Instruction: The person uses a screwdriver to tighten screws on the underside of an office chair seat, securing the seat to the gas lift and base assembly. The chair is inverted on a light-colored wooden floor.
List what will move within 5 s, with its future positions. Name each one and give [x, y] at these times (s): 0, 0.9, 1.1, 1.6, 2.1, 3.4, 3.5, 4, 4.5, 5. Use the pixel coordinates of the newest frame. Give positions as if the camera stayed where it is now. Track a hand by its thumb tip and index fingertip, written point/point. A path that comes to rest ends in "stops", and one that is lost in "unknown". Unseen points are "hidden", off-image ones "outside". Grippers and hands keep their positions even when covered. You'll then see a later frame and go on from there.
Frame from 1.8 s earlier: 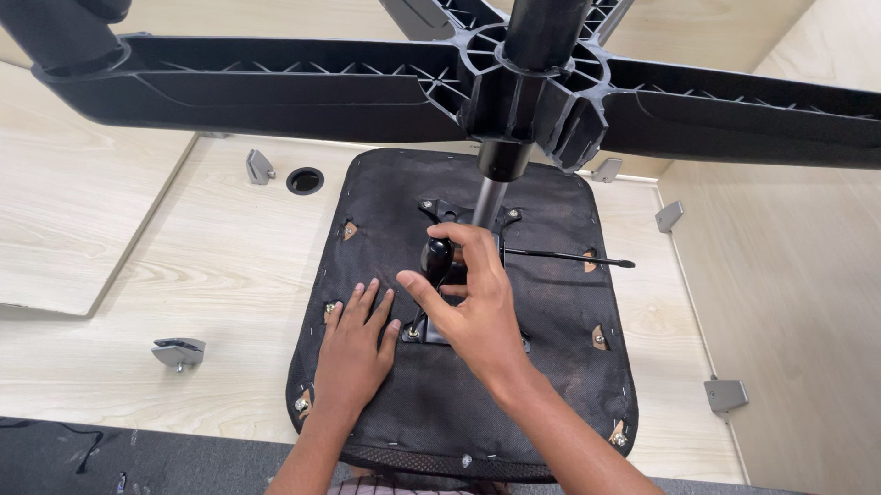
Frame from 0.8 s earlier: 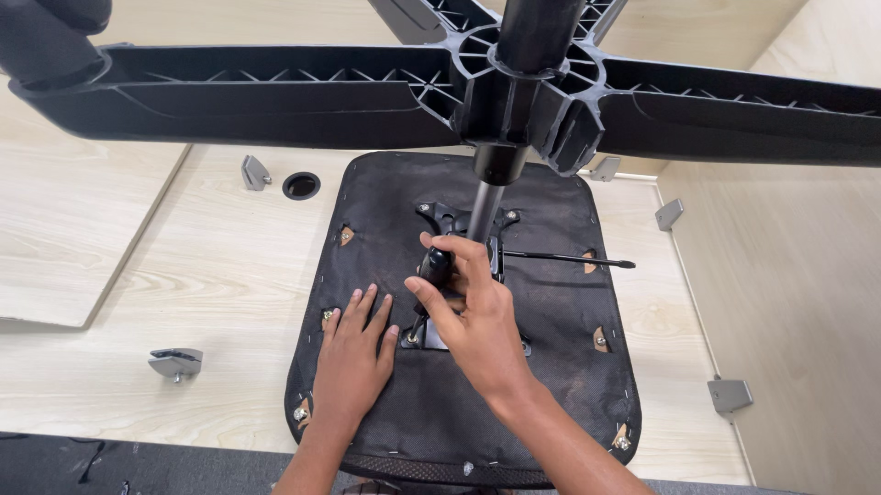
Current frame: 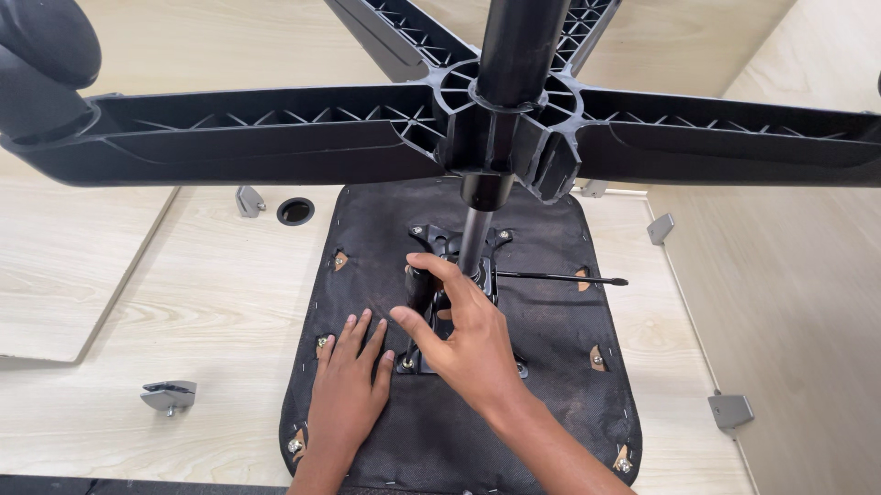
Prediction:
right hand: [399, 314]/[416, 260] [412, 303]/[410, 262] [412, 302]/[410, 261] [394, 311]/[415, 279] [411, 298]/[412, 255] [400, 304]/[407, 261] [406, 306]/[406, 258] [393, 308]/[398, 257] [402, 306]/[416, 263] [398, 315]/[417, 266]

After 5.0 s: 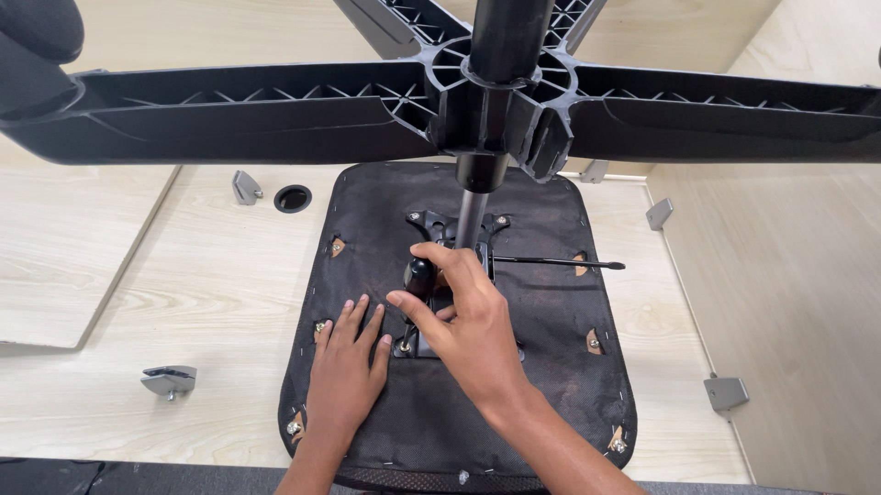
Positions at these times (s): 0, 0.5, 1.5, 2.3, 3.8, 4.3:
right hand: [395, 298]/[414, 249] [403, 294]/[414, 249] [395, 297]/[400, 248] [412, 294]/[428, 246] [405, 292]/[405, 246] [417, 287]/[433, 244]

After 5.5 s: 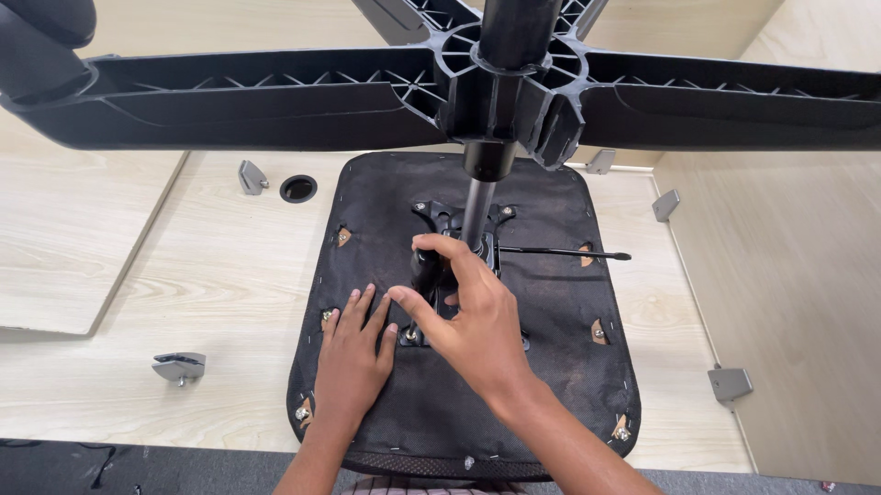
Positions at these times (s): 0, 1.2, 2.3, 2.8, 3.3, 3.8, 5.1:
right hand: [400, 292]/[421, 242] [401, 281]/[406, 238] [411, 281]/[408, 239] [402, 285]/[409, 242] [397, 289]/[406, 244] [417, 282]/[424, 236] [418, 275]/[423, 227]

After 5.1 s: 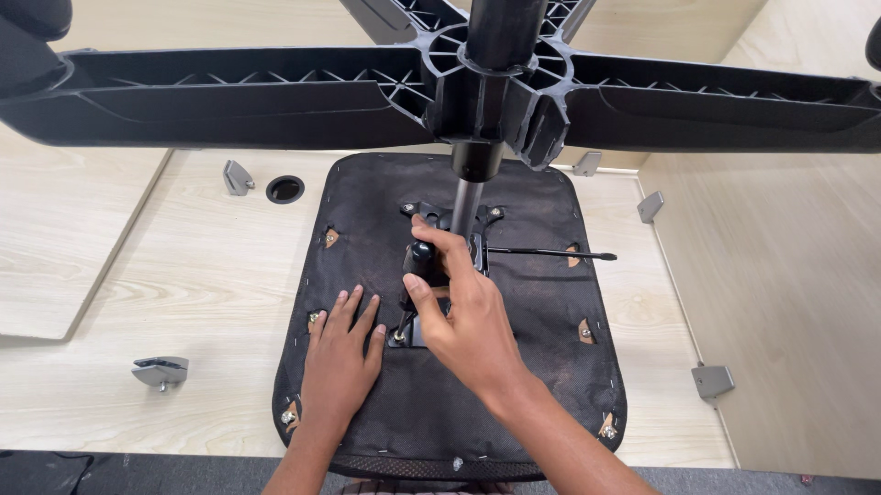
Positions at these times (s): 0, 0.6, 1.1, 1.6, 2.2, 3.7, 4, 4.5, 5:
right hand: [410, 275]/[414, 227] [401, 277]/[412, 235] [398, 282]/[412, 234] [399, 281]/[405, 242] [389, 283]/[407, 235] [401, 283]/[415, 244] [417, 277]/[419, 238] [405, 278]/[409, 240] [405, 280]/[409, 232]

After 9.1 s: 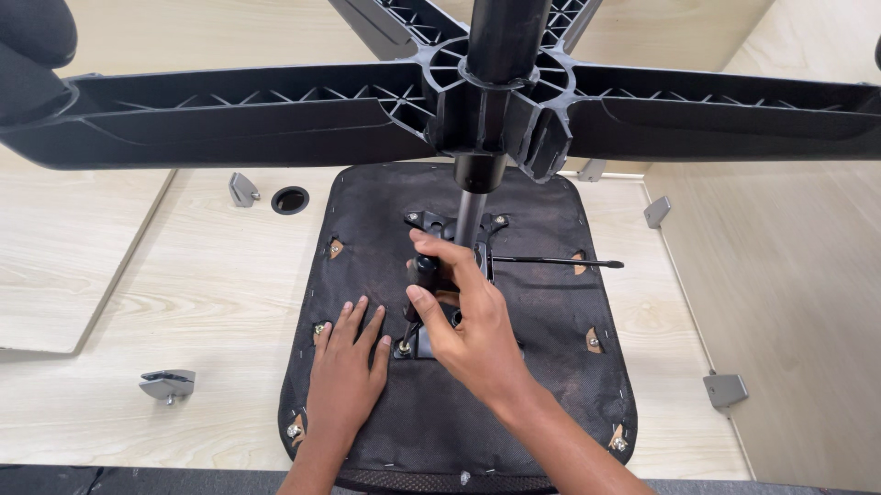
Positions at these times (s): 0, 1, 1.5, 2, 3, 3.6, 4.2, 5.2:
left hand: [386, 340]/[378, 310] [385, 339]/[377, 310] [385, 339]/[377, 310] [385, 338]/[377, 308] [386, 339]/[378, 310] [385, 340]/[377, 311] [386, 340]/[377, 310] [387, 356]/[395, 335]
right hand: [410, 287]/[416, 245] [414, 286]/[431, 246] [395, 295]/[409, 245] [397, 303]/[410, 251] [397, 298]/[414, 255] [402, 295]/[408, 254] [405, 291]/[421, 238] [419, 295]/[416, 250]

